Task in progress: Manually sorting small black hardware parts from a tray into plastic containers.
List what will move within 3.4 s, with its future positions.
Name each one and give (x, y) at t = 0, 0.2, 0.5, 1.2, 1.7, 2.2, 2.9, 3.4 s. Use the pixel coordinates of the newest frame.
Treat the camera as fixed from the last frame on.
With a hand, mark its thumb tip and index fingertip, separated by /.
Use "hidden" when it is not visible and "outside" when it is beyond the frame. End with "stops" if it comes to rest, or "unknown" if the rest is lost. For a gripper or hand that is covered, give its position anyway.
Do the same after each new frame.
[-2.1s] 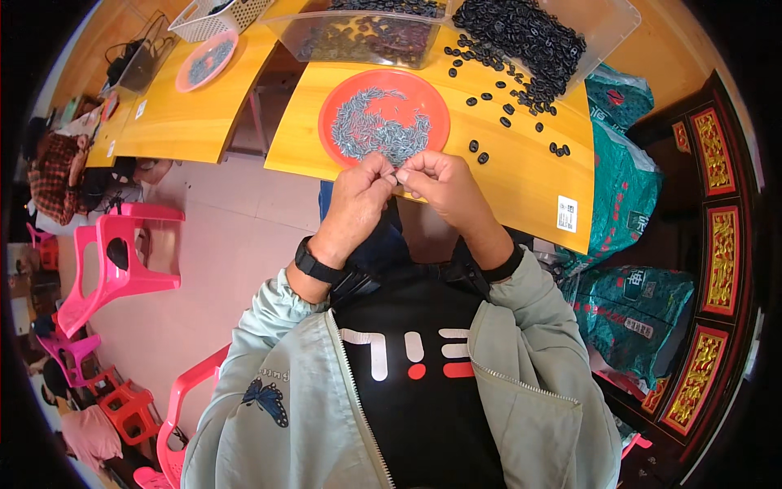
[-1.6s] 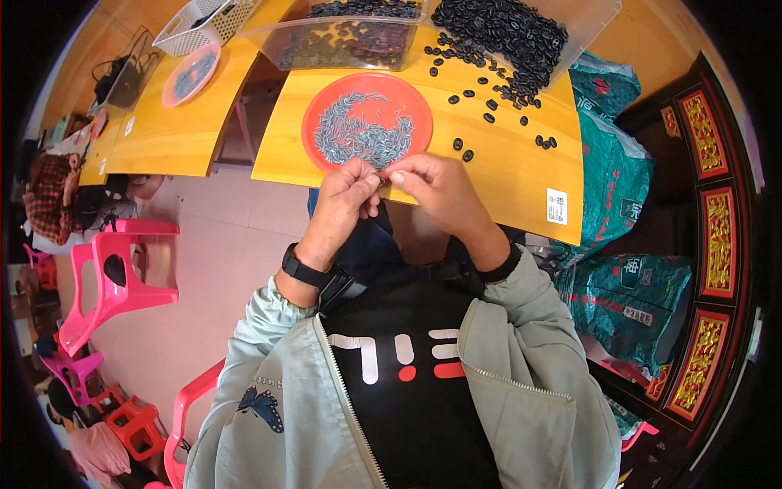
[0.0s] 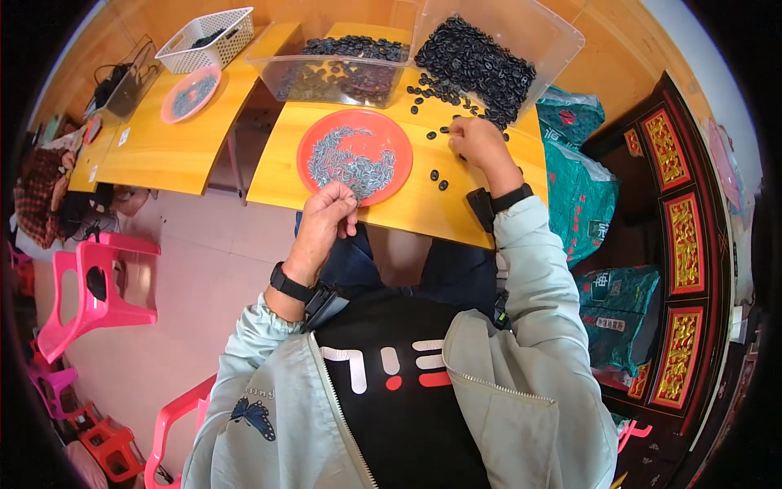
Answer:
right hand: (459, 141)/(454, 134) (441, 134)/(430, 125) (441, 141)/(440, 139) (453, 189)/(456, 177) (441, 195)/(448, 186) (439, 196)/(449, 192) stops

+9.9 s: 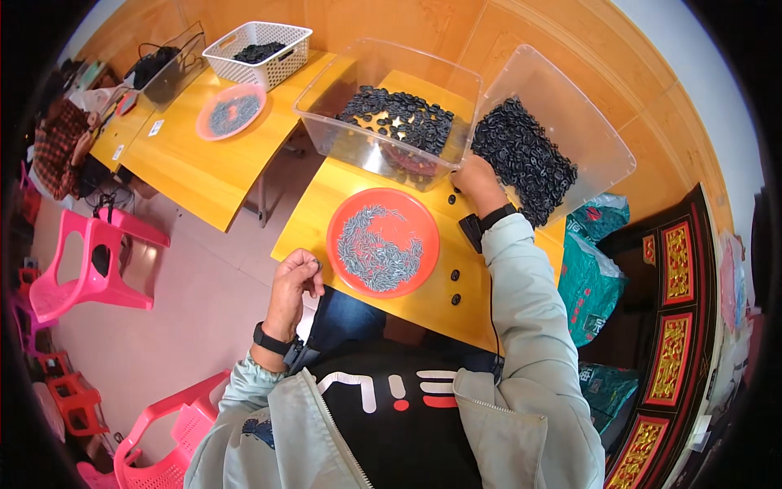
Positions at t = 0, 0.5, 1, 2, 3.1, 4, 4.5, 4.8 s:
black oval plastic shell: hidden hidden hidden (451, 180) (443, 204) (439, 205) stops
small black plastic insert: (318, 265) (333, 273) (340, 284) stops
left hand: (311, 262)/(314, 267) (326, 269)/(328, 275) (334, 280)/(336, 287) stops
right hand: (456, 174)/(458, 169) (461, 185)/(462, 181) (464, 199)/(465, 195) (457, 185)/(454, 175) (446, 215)/(437, 194) (439, 216)/(435, 198) (444, 210)/(436, 198) (437, 222)/(436, 201)

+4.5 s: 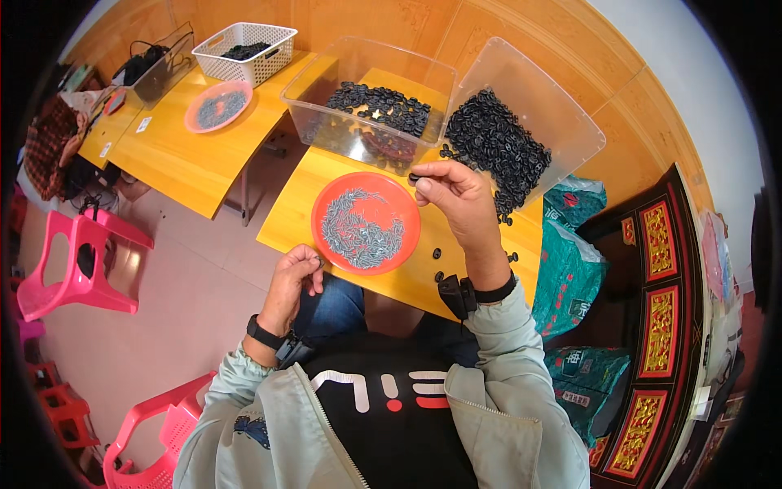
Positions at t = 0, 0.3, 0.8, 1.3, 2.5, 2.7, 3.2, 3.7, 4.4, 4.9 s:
black oval plastic shell: (415, 178) (416, 183) (415, 204) hidden hidden hidden (444, 208) stops
small black plastic insert: (320, 260) (320, 262) (348, 236) (332, 246) (334, 248) (335, 248) (354, 244) (358, 248) (351, 247) (352, 242)
small metal spring: hidden hidden hidden hidden hidden (382, 188) (372, 225) (361, 240) stops
left hand: (314, 259)/(317, 264) (314, 259)/(317, 265) (345, 238)/(344, 245) (329, 247)/(330, 253) unknown
right hand: (423, 182)/(414, 172) (417, 194)/(415, 175) (416, 210)/(417, 197) (446, 216)/(449, 213) (381, 203)/(381, 201) (384, 193)/(385, 191) (380, 228)/(375, 227) (369, 242)/(365, 242) (359, 246)/(357, 250) (364, 244)/(358, 234)

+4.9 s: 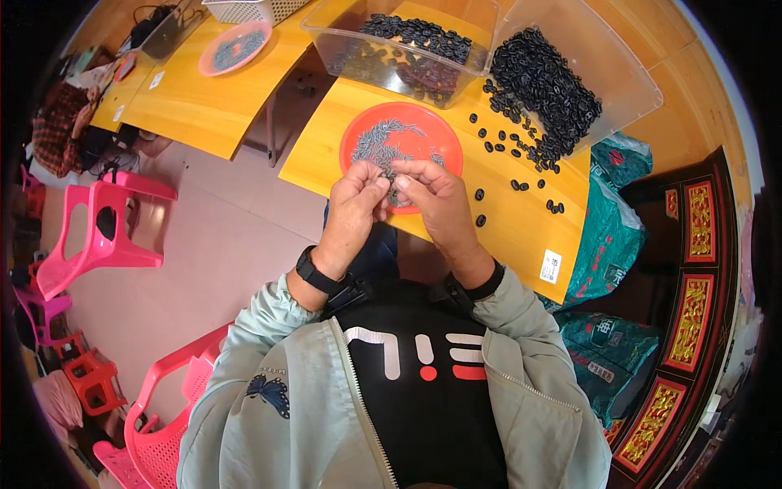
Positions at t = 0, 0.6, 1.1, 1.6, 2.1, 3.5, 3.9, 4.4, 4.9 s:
black oval plastic shell: (489, 147) (489, 147) (489, 147) (489, 147) (488, 144) (448, 163) (437, 167) (402, 183) (402, 176)
small black plastic insert: (387, 176) (390, 183) (393, 194) (389, 184) (377, 183) (393, 190) (391, 189) (394, 190) (386, 188)
small metal spring: (391, 176) (393, 183) (395, 193) hidden hidden hidden hidden hidden hidden
left hand: (383, 179)/(384, 186) (388, 189)/(388, 197) (393, 202)/(390, 203) (387, 192)/(384, 200) (375, 186)/(372, 196) (392, 195)/(388, 208) (390, 196)/(389, 205) (393, 194)/(395, 204) (385, 189)/(387, 200)
right hand: (401, 179)/(394, 168) (402, 186)/(398, 175) (404, 196)/(400, 193) (416, 183)/(410, 171) (489, 147)/(494, 142) (452, 169)/(447, 152) (440, 174)/(435, 157) (408, 191)/(394, 173) (411, 181)/(399, 167)

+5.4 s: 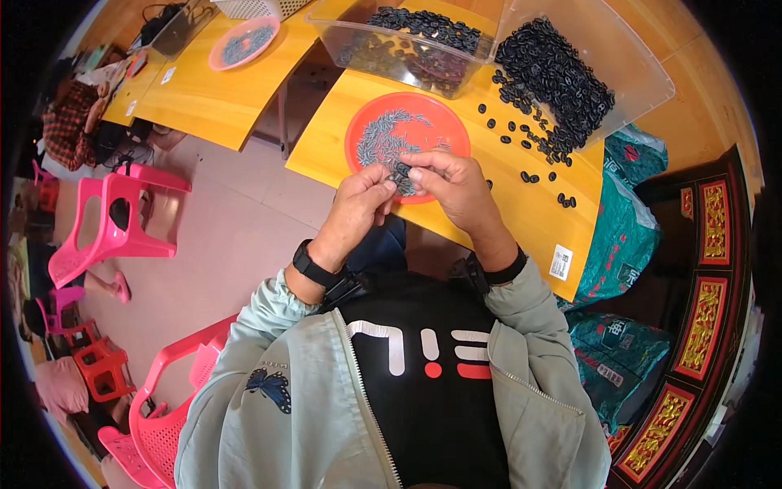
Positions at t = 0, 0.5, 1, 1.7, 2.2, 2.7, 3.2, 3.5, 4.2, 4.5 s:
black oval plastic shell: (402, 170) (397, 176) (404, 178) (411, 182) (409, 190) (412, 190) (414, 191) (415, 184) (472, 3) hidden
left hand: (392, 183)/(390, 195) (393, 183)/(393, 195) (396, 183)/(399, 196) (403, 186)/(402, 203) (400, 182)/(405, 197) (400, 183)/(409, 196) (402, 187)/(409, 201) (403, 180)/(406, 194) (398, 184)/(398, 199) (396, 183)/(396, 198)
right hand: (417, 173)/(402, 161) (409, 181)/(397, 168) (410, 193)/(401, 170) (412, 200)/(406, 175) (415, 202)/(407, 181) (416, 201)/(411, 184) (418, 200)/(413, 183) (414, 201)/(411, 180) (497, 18)/outside (523, 84)/(522, 80)

